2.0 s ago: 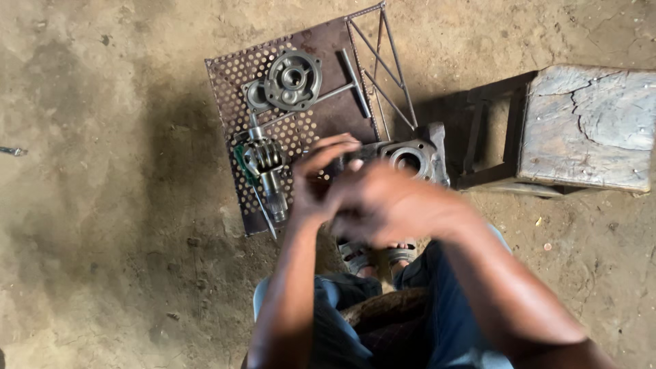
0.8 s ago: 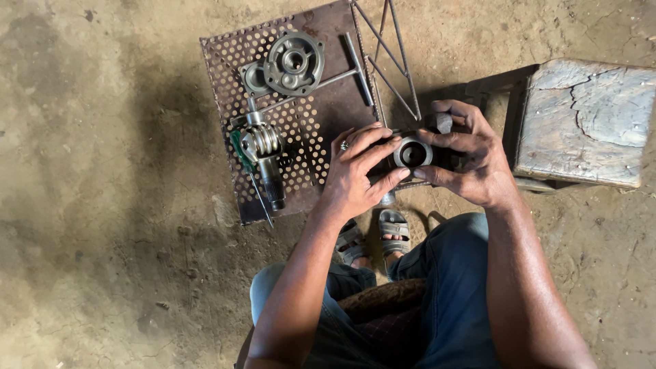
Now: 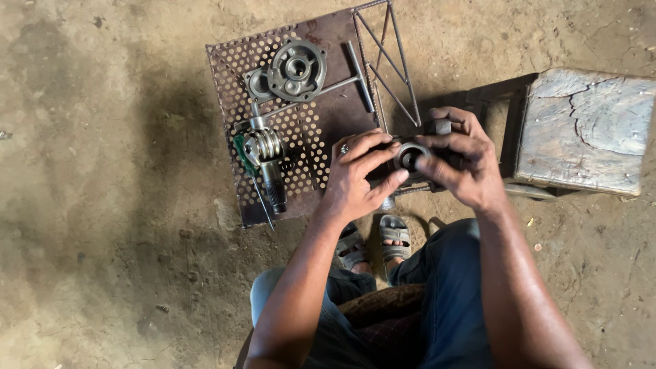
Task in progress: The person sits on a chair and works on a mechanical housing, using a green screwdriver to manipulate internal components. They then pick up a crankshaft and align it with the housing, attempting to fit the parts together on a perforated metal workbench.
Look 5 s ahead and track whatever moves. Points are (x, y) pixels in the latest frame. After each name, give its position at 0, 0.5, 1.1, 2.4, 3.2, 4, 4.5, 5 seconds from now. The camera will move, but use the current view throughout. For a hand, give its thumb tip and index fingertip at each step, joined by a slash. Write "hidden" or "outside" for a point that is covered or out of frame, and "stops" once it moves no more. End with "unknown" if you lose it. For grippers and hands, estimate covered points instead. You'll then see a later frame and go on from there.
left hand: (405, 175)/(396, 149) (396, 154)/(377, 129) (396, 156)/(379, 130) (397, 145)/(378, 134) (403, 138)/(376, 136) (414, 167)/(377, 129) (402, 144)/(379, 131) (308, 117)/(299, 113)
right hand: (419, 167)/(422, 138) (420, 143)/(428, 114) (425, 151)/(428, 113) (419, 139)/(426, 113) (415, 134)/(426, 115) (430, 153)/(426, 107) (418, 131)/(425, 112) (422, 126)/(424, 109)

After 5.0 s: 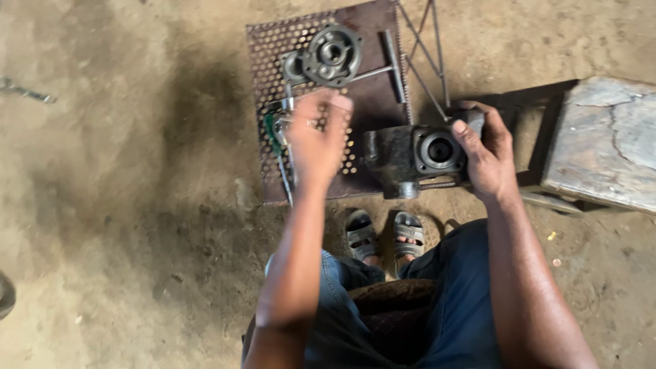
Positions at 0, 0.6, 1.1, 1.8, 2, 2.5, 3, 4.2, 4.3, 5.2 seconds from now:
green-handled screwdriver: (278, 152) (277, 156) (256, 155) (479, 165) (551, 129) (503, 111) (487, 114) (528, 140) (524, 142) (562, 138)
left hand: (344, 105)/(334, 101) (277, 144)/(269, 145) (249, 134)/(232, 133) (446, 143)/(445, 118) (438, 158)/(428, 127) (446, 169)/(428, 140) (445, 170)/(430, 141) (427, 160)/(410, 103) (426, 160)/(408, 101) (432, 161)/(417, 107)
right hand: (455, 124)/(458, 108) (448, 128)/(462, 105) (452, 128)/(465, 103) (451, 157)/(452, 130) (516, 121)/(518, 105) (484, 104)/(509, 83) (461, 125)/(475, 101) (480, 140)/(500, 130) (460, 144)/(475, 131) (494, 125)/(505, 113)

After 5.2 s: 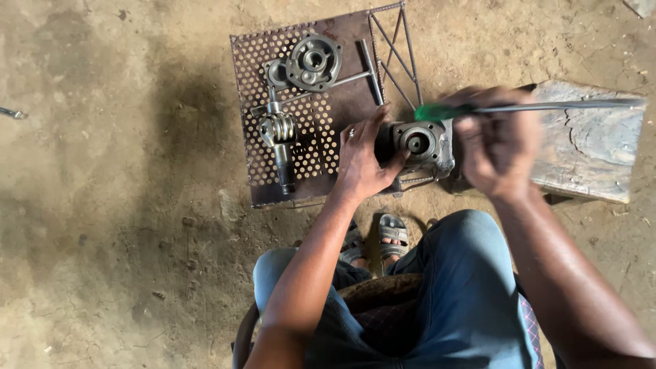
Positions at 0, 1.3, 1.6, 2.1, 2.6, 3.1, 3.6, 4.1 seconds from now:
green-handled screwdriver: (502, 109) (468, 105) (447, 113) (504, 115) (455, 125) (461, 116) (480, 114) (460, 111)
right hand: (451, 109)/(458, 96) (448, 118)/(451, 108) (420, 127)/(429, 113) (464, 112)/(474, 104) (447, 131)/(447, 122) (435, 122)/(441, 111) (442, 120)/(450, 110) (437, 121)/(437, 109)

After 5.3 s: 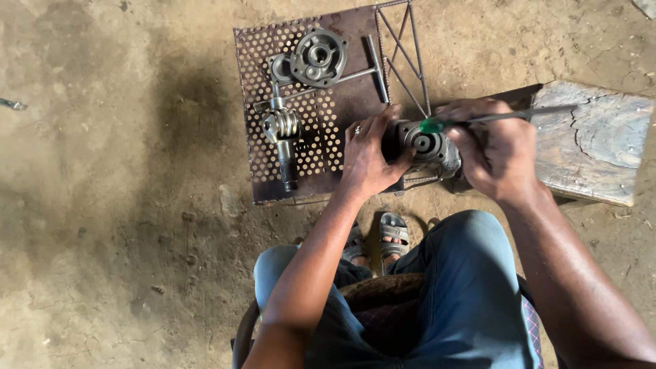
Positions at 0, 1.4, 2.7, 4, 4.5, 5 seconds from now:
green-handled screwdriver: (482, 118) (490, 116) (472, 120) (399, 74) (355, 113) (354, 108)
left hand: (406, 154)/(393, 106) (404, 153)/(391, 105) (405, 153)/(394, 107) (421, 151)/(407, 125) (432, 179)/(432, 145) (410, 180)/(411, 169)
right hand: (448, 121)/(458, 113) (455, 130)/(460, 125) (439, 127)/(445, 116) (413, 96)/(411, 72) (377, 114)/(362, 105) (359, 111)/(358, 90)

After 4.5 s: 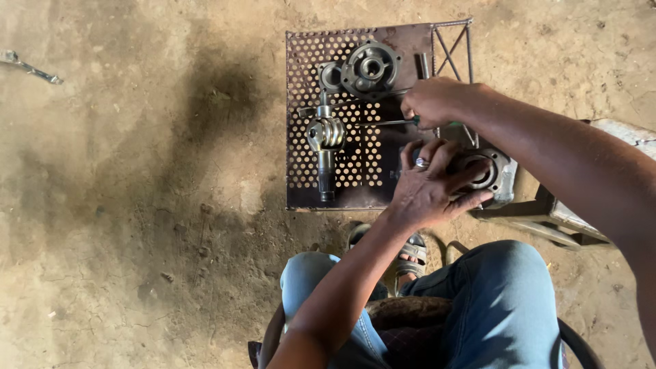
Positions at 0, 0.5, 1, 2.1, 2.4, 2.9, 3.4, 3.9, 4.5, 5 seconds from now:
green-handled screwdriver: (402, 122) (499, 94) stops
square metal cover plate: (330, 77) (330, 77) (330, 77) (322, 65) (336, 70) (427, 140) (414, 130) (411, 128) stops
left hand: (484, 200)/(489, 166) (462, 198)/(466, 188) (313, 95)/(312, 87) (318, 81)/(307, 59) (351, 88)/(329, 57) (399, 145)/(428, 111) (383, 136)/(406, 108) (378, 135)/(402, 113) (376, 140)/(399, 107) (388, 148)/(398, 100)
right hand: (426, 127)/(410, 114) (414, 122)/(414, 100) (375, 167)/(378, 159) (473, 124)/(476, 120) (475, 122)/(477, 118) (488, 112)/(492, 110) (413, 162)/(434, 102) (407, 159)/(435, 98) (405, 160)/(431, 100) (406, 162)/(429, 99)

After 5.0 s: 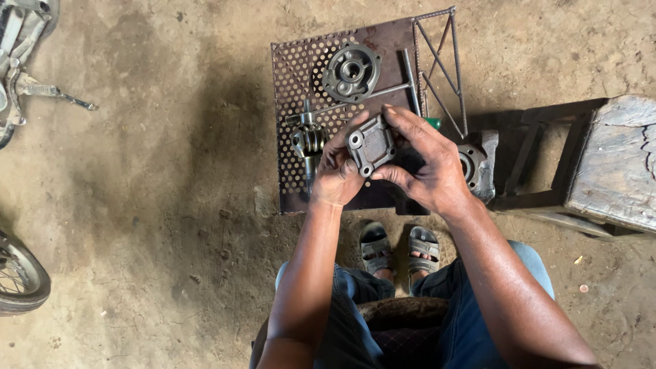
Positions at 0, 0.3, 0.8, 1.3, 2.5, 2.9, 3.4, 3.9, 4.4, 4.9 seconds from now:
square metal cover plate: (371, 146) (364, 138) (406, 155) (453, 165) stops
short metal bolt: hidden hidden hidden hidden hidden hidden hidden (372, 134) (437, 175) (436, 178)
left hand: (352, 168)/(366, 113) (360, 169)/(362, 105) (409, 188)/(395, 128) (451, 200)/(441, 140) (451, 198)/(440, 136) (341, 128)/(333, 112) (335, 148)/(339, 149) (368, 139)/(366, 131) (428, 176)/(430, 164) (430, 183)/(428, 168)
right hand: (373, 181)/(388, 114) (372, 182)/(393, 116) (426, 185)/(429, 118) (549, 93)/(553, 82) (519, 102)/(516, 92) (531, 98)/(533, 91) (530, 96)/(531, 88) stops

